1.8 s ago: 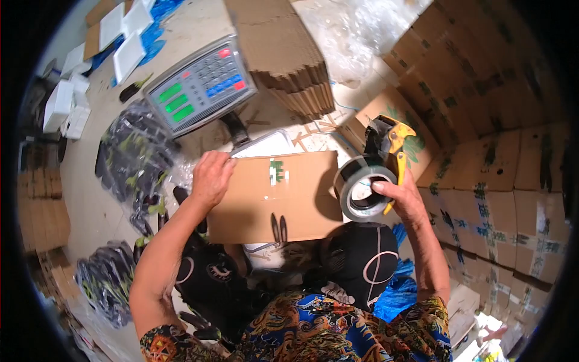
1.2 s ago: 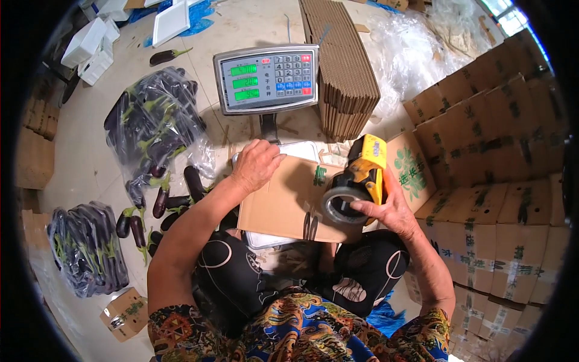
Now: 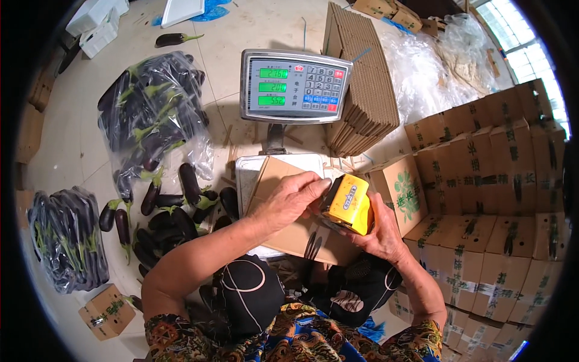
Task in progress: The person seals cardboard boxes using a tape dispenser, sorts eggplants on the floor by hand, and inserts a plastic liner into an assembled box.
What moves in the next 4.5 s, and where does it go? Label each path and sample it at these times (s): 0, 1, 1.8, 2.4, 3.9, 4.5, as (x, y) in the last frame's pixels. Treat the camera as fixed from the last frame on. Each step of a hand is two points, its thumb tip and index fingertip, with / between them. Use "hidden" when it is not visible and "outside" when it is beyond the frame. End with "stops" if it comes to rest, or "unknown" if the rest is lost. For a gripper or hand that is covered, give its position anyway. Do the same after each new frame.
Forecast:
printed cardboard box with green-lettered tape: (299, 215) (299, 215) (299, 215) (301, 213) (295, 215) (319, 219)
yellow tape dispenser: (346, 205) (324, 215) (321, 215) (332, 216) (332, 226) (374, 243)
left hand: (327, 183)/(326, 195) (193, 168)/(196, 176) (233, 184)/(231, 187) (254, 193)/(255, 188) (282, 177)/(273, 152) (271, 171)/(268, 147)
right hand: (346, 233)/(357, 197) (337, 238)/(339, 201) (334, 237)/(334, 199) (340, 237)/(337, 200) (359, 248)/(357, 215) (381, 256)/(389, 237)

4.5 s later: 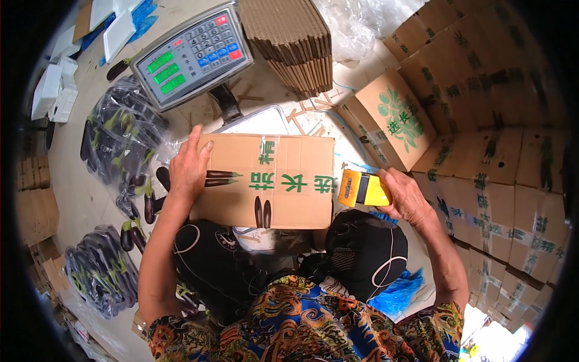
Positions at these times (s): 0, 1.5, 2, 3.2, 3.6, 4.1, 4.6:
printed cardboard box with green-lettered tape: (262, 181) (268, 180) (272, 179) (267, 181) (328, 155) (407, 102) (417, 111)
yellow tape dispenser: (364, 188) (348, 177) (354, 197) stops
left hand: (209, 146)/(200, 124) (198, 144)/(191, 127) (198, 140)/(193, 124) (230, 125)/(247, 127) (294, 89)/(305, 99) (350, 65)/(348, 74) (380, 73)/(369, 72)
right hand: (374, 204)/(380, 178) (321, 186)/(319, 174) (331, 182)/(342, 172) (339, 165)/(320, 168) (374, 167)/(355, 167) (423, 168)/(405, 164) (403, 174)/(407, 168)

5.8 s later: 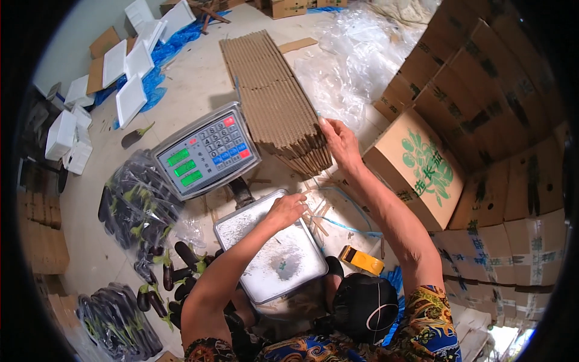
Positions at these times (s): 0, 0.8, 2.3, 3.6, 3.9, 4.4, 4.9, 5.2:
folding cardboard carton with green print: (294, 95) (308, 116) (352, 243) (348, 244) (348, 241) (326, 258) (331, 261) (333, 260)
long dark purple eggplant: hidden hidden (216, 340) (216, 340) (216, 340) (211, 329) (184, 330) (182, 328)
slender dark eggplant: hidden hidden (231, 302) (220, 291) (193, 282) (192, 288) stops
left hand: (306, 207)/(304, 201) (217, 255)/(219, 246) (233, 307)/(226, 303) (230, 297)/(215, 284) (202, 287)/(188, 275) (223, 336)/(206, 332) (193, 338)/(196, 319) (192, 335)/(197, 316)
right hand: (322, 122)/(325, 122) (364, 154)/(369, 156) (390, 322)/(403, 299) (363, 335)/(361, 324) (368, 329)/(364, 318) (349, 330)/(344, 322) (343, 333)/(338, 325) (340, 334)/(338, 325)

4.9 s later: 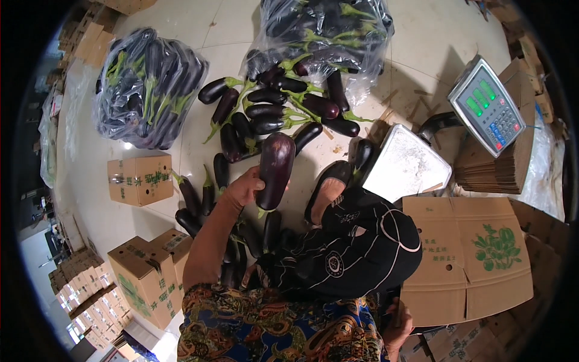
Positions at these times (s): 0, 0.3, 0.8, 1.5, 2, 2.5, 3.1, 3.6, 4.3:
long dark purple eggplant: (275, 172) (280, 170) (271, 189) (264, 204) stops
glossy dark eggplant: (363, 155) (363, 155) (363, 155) (358, 148) (298, 134) (280, 141) stops
plump dark eggplant: (266, 96) (266, 96) (266, 96) (266, 96) (266, 96) (266, 96) (269, 100) (320, 107) (310, 127)
left hand: (263, 185)/(283, 168) (267, 183)/(289, 168) (270, 198)/(270, 182) (367, 155)/(354, 148) (302, 130)/(295, 124) (269, 110)/(263, 98) (260, 113)/(259, 93) (304, 134)/(309, 99) (301, 134)/(306, 122)
right hand: (410, 309)/(403, 299) (407, 308)/(402, 299) (402, 300)/(400, 294) (390, 308)/(383, 297) (394, 300)/(392, 290) (390, 312)/(377, 303) (384, 314)/(376, 306) (382, 305)/(381, 294) (393, 309)/(397, 295)

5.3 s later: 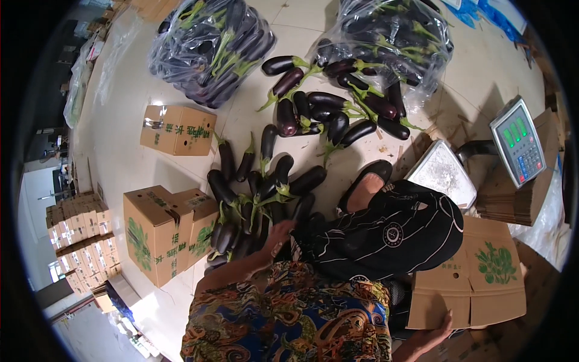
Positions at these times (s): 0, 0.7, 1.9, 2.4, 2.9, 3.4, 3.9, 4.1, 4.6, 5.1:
folding cardboard carton with green print: (470, 274) (468, 270) (465, 280) (475, 296) (481, 252) (479, 253) (472, 255) (475, 251) (472, 233) (477, 231)
left hand: (291, 236)/(295, 222) (289, 222)/(304, 217) (289, 208)/(291, 193) (354, 133)/(358, 123) (530, 186)/(514, 123) (523, 180)/(510, 124) (483, 199)/(490, 179) (469, 230)/(480, 198) (468, 209)/(463, 201) (492, 186)/(492, 177)
right hand: (450, 318)/(451, 309) (454, 309)/(455, 299) (447, 317)/(450, 308) (415, 358)/(432, 349) (431, 321)/(457, 298) (468, 297)/(466, 281) (507, 235)/(506, 236) (510, 222)/(509, 223) (513, 284)/(518, 281) (449, 223)/(475, 198)

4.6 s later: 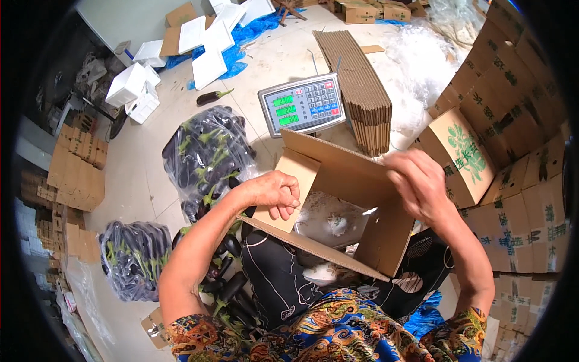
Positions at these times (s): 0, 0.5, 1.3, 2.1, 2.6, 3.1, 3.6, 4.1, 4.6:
folding cardboard carton with green print: (330, 204) (334, 196) (335, 199) (340, 199) (333, 200) (326, 185) stops
left hand: (298, 206)/(293, 206) (293, 172)/(292, 165) (245, 187)/(243, 163) (289, 159)/(274, 136) (291, 146)/(289, 135) (278, 152)/(278, 143) (281, 142)/(277, 147) (287, 141)/(280, 148) (298, 149)/(296, 146)
right hand: (389, 176)/(392, 165) (312, 221)/(297, 192) (312, 219)/(298, 193) (360, 172)/(376, 157) (338, 214)/(344, 178) (361, 176)/(381, 149) (347, 179)/(366, 145) (314, 243)/(304, 198) (319, 246)/(303, 211)

